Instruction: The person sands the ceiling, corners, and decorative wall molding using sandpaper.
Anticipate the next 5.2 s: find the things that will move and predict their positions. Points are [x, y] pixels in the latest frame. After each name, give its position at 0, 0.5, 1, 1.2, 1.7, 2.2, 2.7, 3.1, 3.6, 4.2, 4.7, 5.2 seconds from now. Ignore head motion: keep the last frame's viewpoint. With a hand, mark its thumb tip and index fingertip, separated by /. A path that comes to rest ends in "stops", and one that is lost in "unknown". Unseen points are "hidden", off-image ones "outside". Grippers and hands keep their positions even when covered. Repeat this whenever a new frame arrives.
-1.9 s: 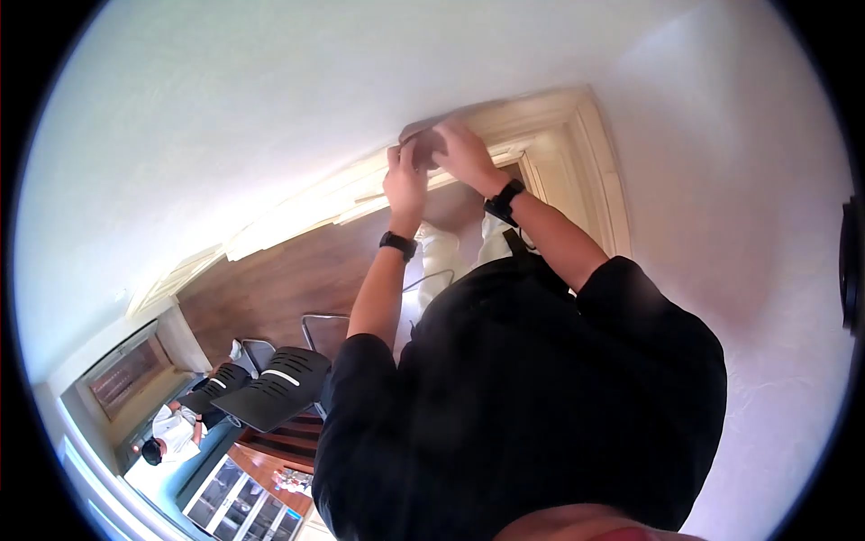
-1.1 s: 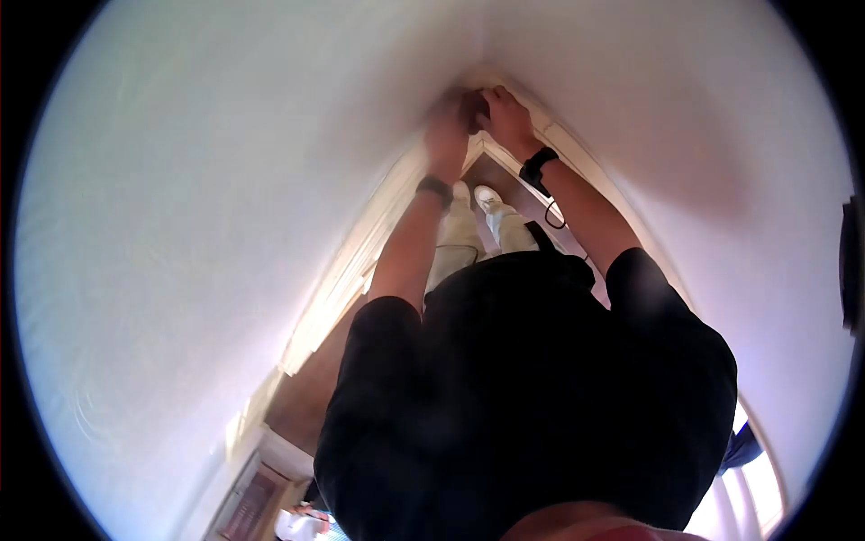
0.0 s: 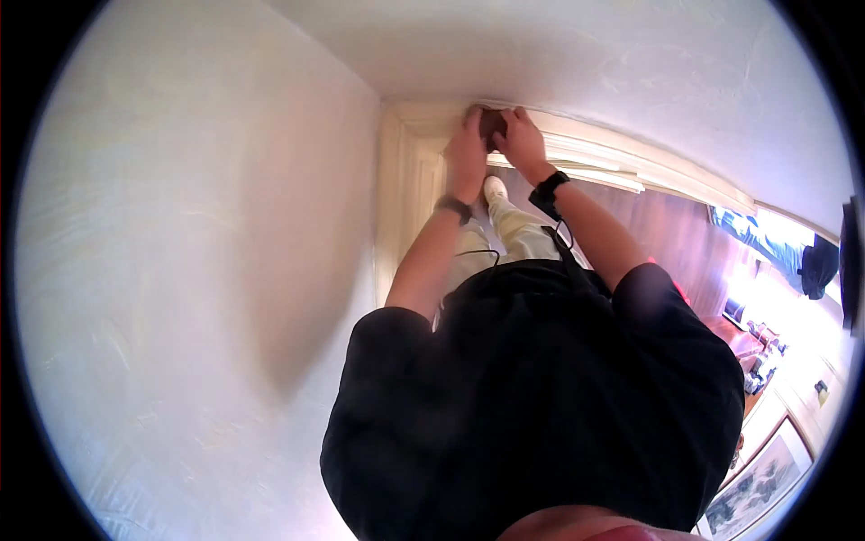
brown folded cloth: [491, 124] [544, 136] [601, 144] [570, 137] [562, 137] [640, 162] [702, 124] [610, 86] [645, 9] [619, 75] outside outside
left hand: [483, 133]/[483, 116] [535, 148]/[531, 130] [590, 155]/[590, 139] [562, 147]/[560, 134] [556, 145]/[553, 133] [627, 167]/[630, 153] [677, 131]/[701, 122] [580, 88]/[595, 69] [593, 17]/outside [593, 81]/[610, 60] unknown
right hand: [498, 134]/[501, 115] [548, 144]/[550, 125] [605, 155]/[607, 139] [576, 147]/[578, 129] [571, 147]/[572, 128] [642, 172]/[645, 153] [692, 149]/[719, 131] [612, 112]/[632, 84] [637, 56]/[691, 15] [615, 95]/[638, 70] unknown

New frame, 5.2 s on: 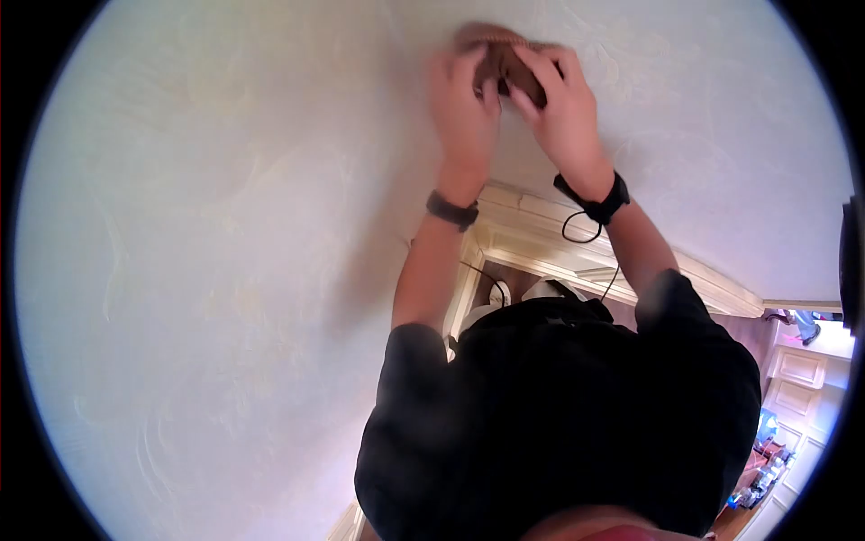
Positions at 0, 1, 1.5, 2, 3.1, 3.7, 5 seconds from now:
brown folded cloth: [503, 61] [594, 73] [605, 140] [624, 53] [624, 230] [641, 243] [487, 197]
left hand: [486, 81]/[482, 53] [572, 87]/[581, 60] [587, 148]/[600, 130] [588, 65]/[606, 30] [612, 240]/[615, 224] [638, 247]/[638, 235] [485, 211]/[475, 194]
right hand: [516, 91]/[517, 51] [596, 100]/[615, 66] [600, 157]/[622, 137] [626, 83]/[657, 40] [625, 245]/[632, 224] [638, 254]/[642, 235] [493, 207]/[491, 189]

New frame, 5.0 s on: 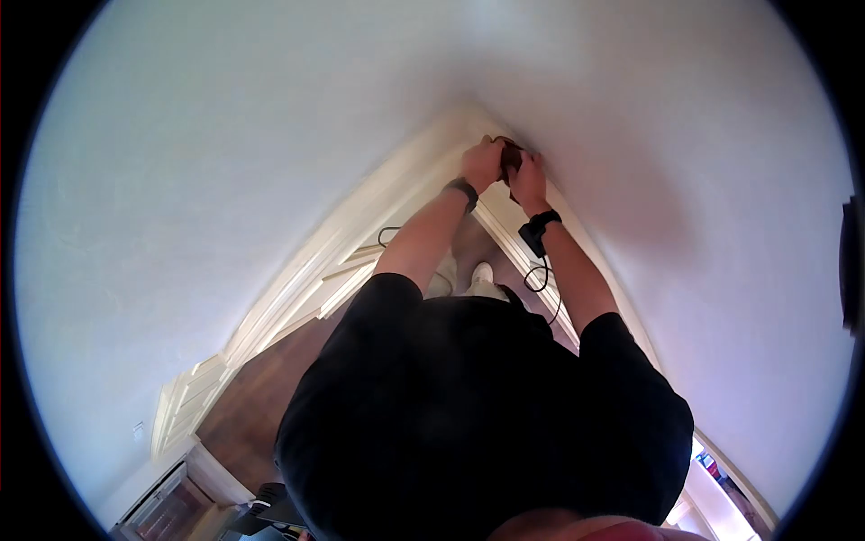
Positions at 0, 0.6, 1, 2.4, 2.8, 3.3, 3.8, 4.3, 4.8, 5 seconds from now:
brown folded cloth: [510, 157] [366, 213] [389, 194] [274, 310] [235, 345] [168, 315] [168, 349] [166, 336] [158, 359] [139, 359]
left hand: [500, 167]/[501, 148] [370, 219]/[359, 205] [390, 206]/[380, 196] [278, 317]/[273, 309] [244, 351]/[232, 343] [178, 327]/[158, 327] [177, 352]/[160, 354] [175, 341]/[158, 342] [169, 358]/[155, 360] [153, 357]/[135, 362]
right hand: [509, 168]/[517, 153] [377, 215]/[370, 202] [401, 197]/[393, 184] [282, 308]/[276, 302] [244, 353]/[230, 341] [187, 314]/[165, 312] [182, 348]/[162, 347] [177, 340]/[160, 334] [165, 369]/[146, 370] [148, 367]/[128, 369]

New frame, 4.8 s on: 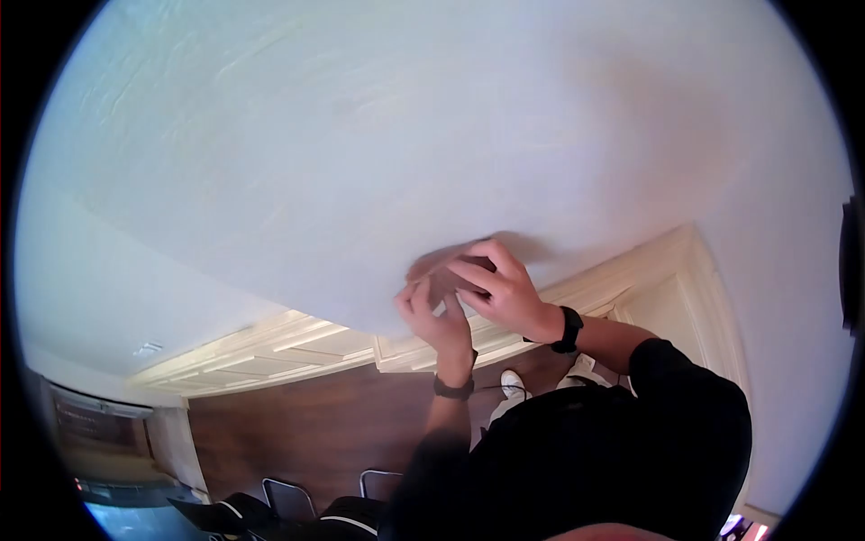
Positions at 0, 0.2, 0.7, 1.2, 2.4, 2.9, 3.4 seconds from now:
brown folded cloth: [454, 269] [478, 237] [555, 206] [620, 197] [699, 154] [703, 183] [615, 268]
left hand: [441, 284]/[428, 270] [464, 258]/[452, 239] [532, 229]/[532, 203] [601, 218]/[606, 191] [688, 169]/[699, 148] [699, 190]/[705, 177] [612, 275]/[606, 264]
right hand: [465, 284]/[451, 263] [495, 255]/[488, 226] [566, 220]/[572, 187] [628, 211]/[635, 185] [697, 166]/[707, 146] [694, 187]/[704, 176] [618, 270]/[619, 256]

